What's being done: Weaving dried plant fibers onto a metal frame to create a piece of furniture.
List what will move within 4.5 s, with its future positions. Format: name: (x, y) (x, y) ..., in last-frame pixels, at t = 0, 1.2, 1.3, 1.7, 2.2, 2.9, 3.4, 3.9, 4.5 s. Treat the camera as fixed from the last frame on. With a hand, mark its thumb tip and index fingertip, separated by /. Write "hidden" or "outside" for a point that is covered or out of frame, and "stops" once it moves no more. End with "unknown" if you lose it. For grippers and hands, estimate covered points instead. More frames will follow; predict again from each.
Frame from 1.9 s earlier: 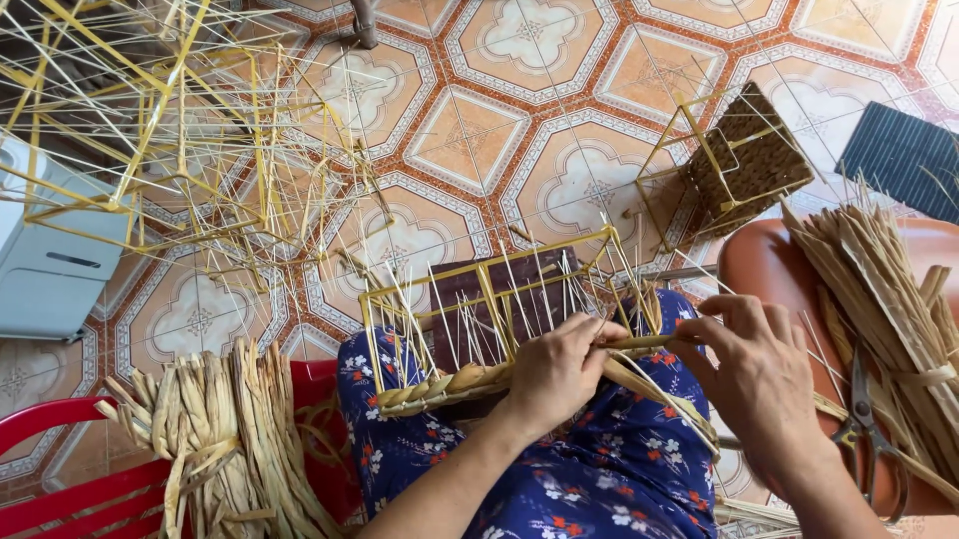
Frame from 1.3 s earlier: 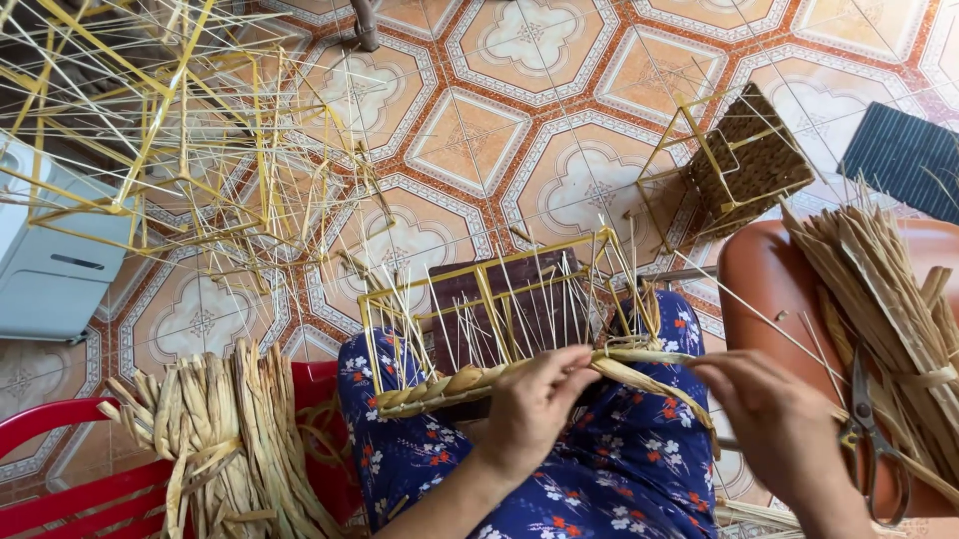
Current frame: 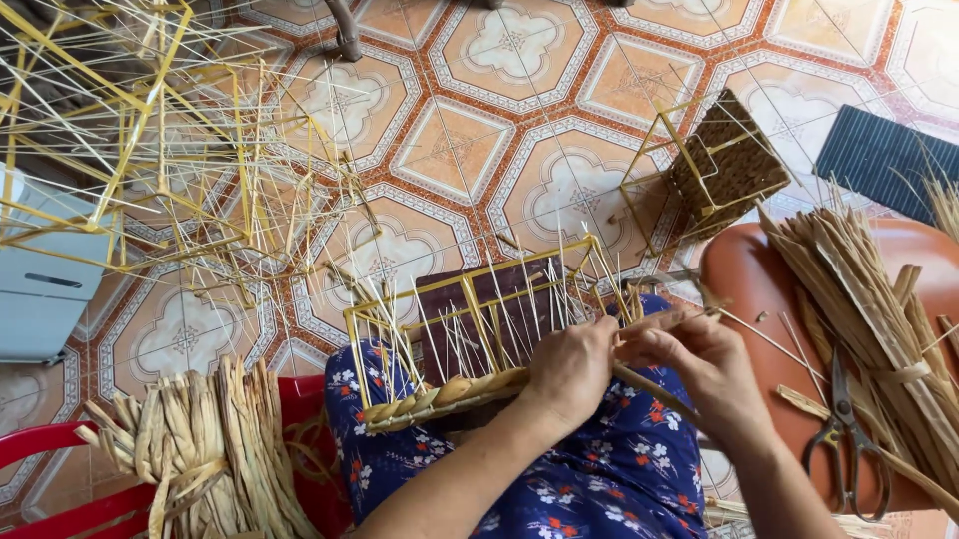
partly woven yellow metal basket frame: (479, 329) (488, 329) (490, 331) (483, 325) (483, 330) (490, 330) (479, 331) (491, 334) (519, 330)
left hand: (605, 334)/(605, 344) (643, 354)/(626, 343) (642, 353)/(626, 340) (620, 332)/(610, 338) (623, 330)/(616, 344) (627, 354)/(629, 346) (544, 384)/(540, 354) (487, 396)/(469, 370) (270, 452)/(259, 445)
right hand: (659, 331)/(642, 330) (660, 334)/(659, 321) (644, 328)/(633, 309) (652, 309)/(633, 297) (635, 310)/(626, 309) (685, 342)/(686, 338) (753, 411)/(749, 376) (724, 434)/(712, 400) (580, 408)/(566, 396)

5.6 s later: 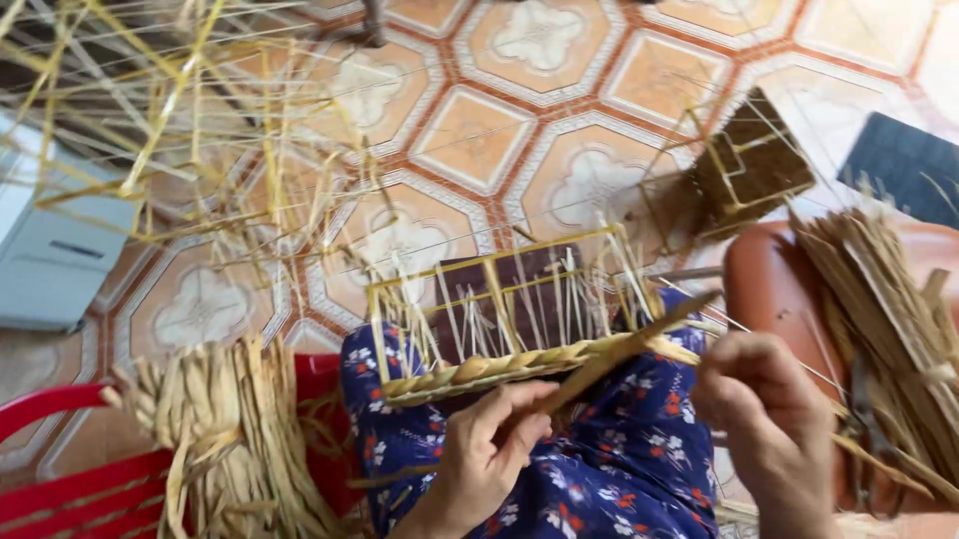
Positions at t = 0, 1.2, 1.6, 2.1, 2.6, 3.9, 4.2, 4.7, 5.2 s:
partly woven yellow metal basket frame: (506, 317) (528, 313) (525, 315) (530, 317) (533, 321) (468, 243) (416, 234) (373, 243) (498, 264)
small dark wooden stool: (509, 305) (509, 305) (509, 305) (509, 305) (509, 305) (545, 359) (519, 346) (522, 324) (537, 346)
dried fiber strand: (577, 382) (865, 392) (866, 374) (878, 367) (889, 355) (612, 224) (554, 220) (505, 239) (594, 381)
left hand: (545, 422)/(550, 393) (668, 325)/(665, 320) (662, 325)/(665, 318) (671, 324)/(659, 319) (675, 323)/(670, 324) (333, 264)/(303, 257) (269, 254)/(228, 253) (216, 268)/(169, 272) (369, 308)/(349, 303)
right hand: (712, 385)/(705, 366) (697, 339)/(696, 332) (686, 333)/(686, 326) (694, 343)/(691, 331) (722, 333)/(729, 324) (597, 321)/(601, 319) (570, 328)/(573, 327) (527, 340)/(527, 297) (551, 395)/(546, 368)

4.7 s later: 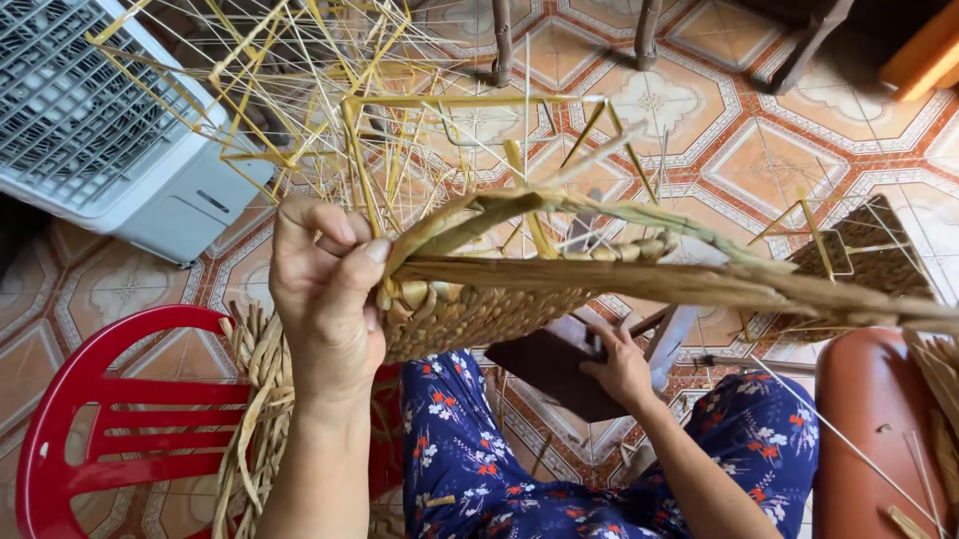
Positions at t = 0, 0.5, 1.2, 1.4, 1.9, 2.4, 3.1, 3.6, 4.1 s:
partly woven yellow metal basket frame: (494, 247) (608, 295) (636, 389) (633, 385) (622, 387) (616, 380) stops
small dark wooden stool: (584, 352) (587, 375) (589, 338) stops
dried fiber strand: (659, 281) (703, 441) (637, 517) (631, 514) (614, 523) (565, 492) (581, 531) (584, 537) (587, 527)
left hand: (376, 244)/(337, 239) (481, 310)/(464, 300) (518, 399)/(530, 394) (520, 412)/(536, 394) (513, 435)/(522, 416) (510, 419)/(518, 413) (506, 417)/(518, 413) (508, 424)/(516, 424) (513, 431)/(516, 423)
right hand: (582, 368)/(592, 325) (587, 427)/(587, 399) (710, 434)/(704, 412) (716, 428)/(708, 405) (725, 442)/(729, 405) (572, 499)/(561, 450) (571, 454)/(572, 416) (568, 427)/(557, 395) (527, 415)/(530, 404)

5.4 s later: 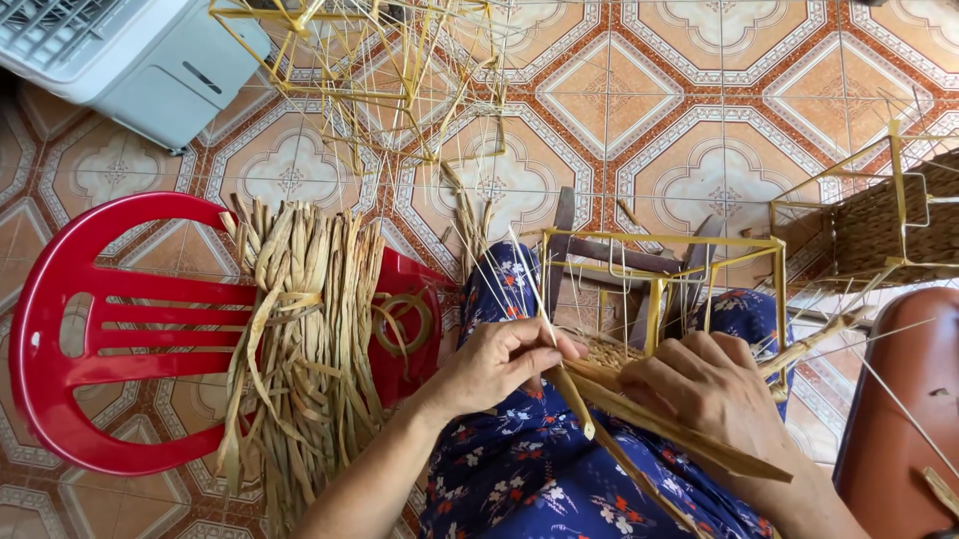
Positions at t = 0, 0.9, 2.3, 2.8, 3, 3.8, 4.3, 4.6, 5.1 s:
dried fiber strand: (629, 467) (627, 471) (654, 392) (614, 487) (621, 486) (631, 491) (634, 485) (640, 480) (636, 477)
left hand: (558, 358)/(569, 358) (573, 354)/(576, 352) (582, 371)/(588, 356) (582, 365)/(584, 346) (583, 374)/(589, 351) (582, 383)/(588, 370) (587, 381)/(597, 362) (587, 373)/(593, 347) (609, 370)/(600, 363)
right hand: (625, 400)/(624, 369) (662, 445)/(635, 428) (748, 310)/(698, 317) (629, 426)/(618, 410) (663, 386)/(664, 370) (605, 384)/(598, 360) (637, 408)/(612, 381) (653, 351)/(650, 348) (661, 359)/(638, 347)

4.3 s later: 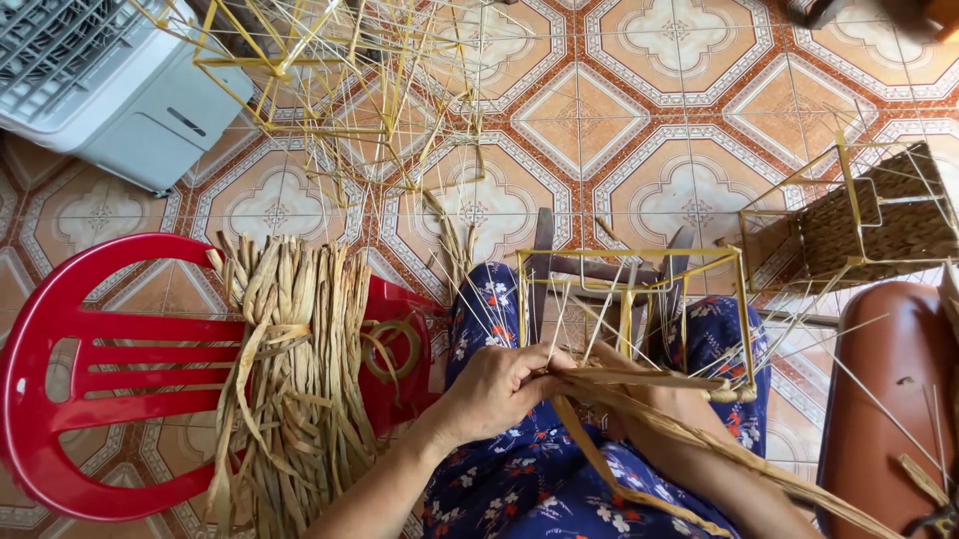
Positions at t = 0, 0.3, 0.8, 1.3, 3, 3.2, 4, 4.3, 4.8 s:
partly woven yellow metal basket frame: (632, 326) (639, 324) (637, 323) (634, 323) (608, 357) (620, 317) (618, 334) stops
dried fiber strand: (617, 487) (622, 481) (620, 478) (621, 479) hidden (601, 461) hidden hidden hidden
left hand: (566, 387)/(575, 368) (565, 379)/(570, 354) (587, 375)/(579, 368) (591, 385)/(599, 367) (536, 392)/(523, 371) (557, 376)/(544, 348) (585, 403)/(580, 393) (569, 393)/(568, 382) (590, 398)/(589, 390)
right hand: (620, 411)/(593, 386) (625, 353)/(624, 350) (632, 360)/(611, 349) (631, 388)/(621, 365) unknown

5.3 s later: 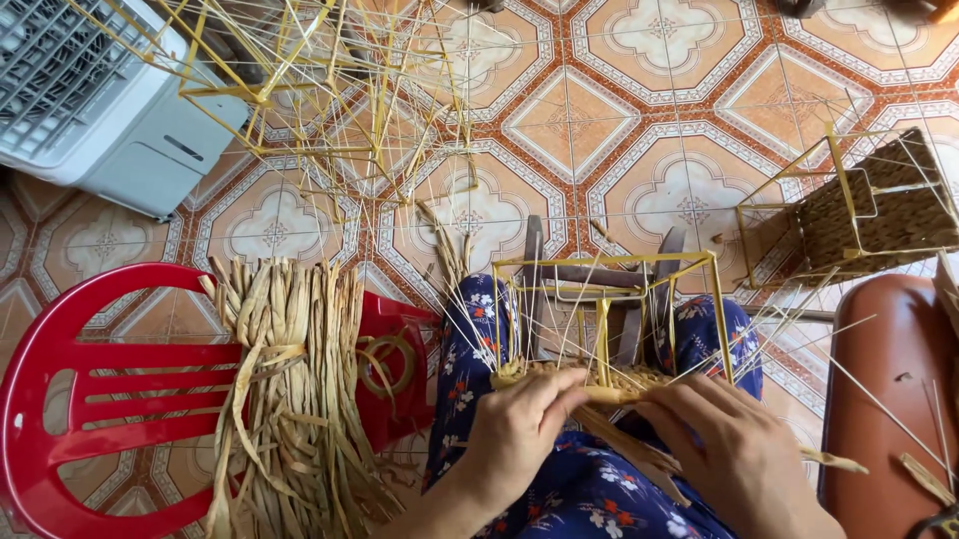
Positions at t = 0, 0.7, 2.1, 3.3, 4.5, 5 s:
left hand: (581, 397)/(577, 372) (616, 408)/(610, 400) (589, 375)/(586, 376) (589, 389)/(550, 342) (621, 415)/(634, 392) (624, 398)/(626, 387)
right hand: (651, 415)/(653, 400) (653, 409)/(636, 373) (633, 374)/(629, 367) (681, 399)/(661, 392) (923, 430)/(815, 438) (645, 396)/(644, 366)

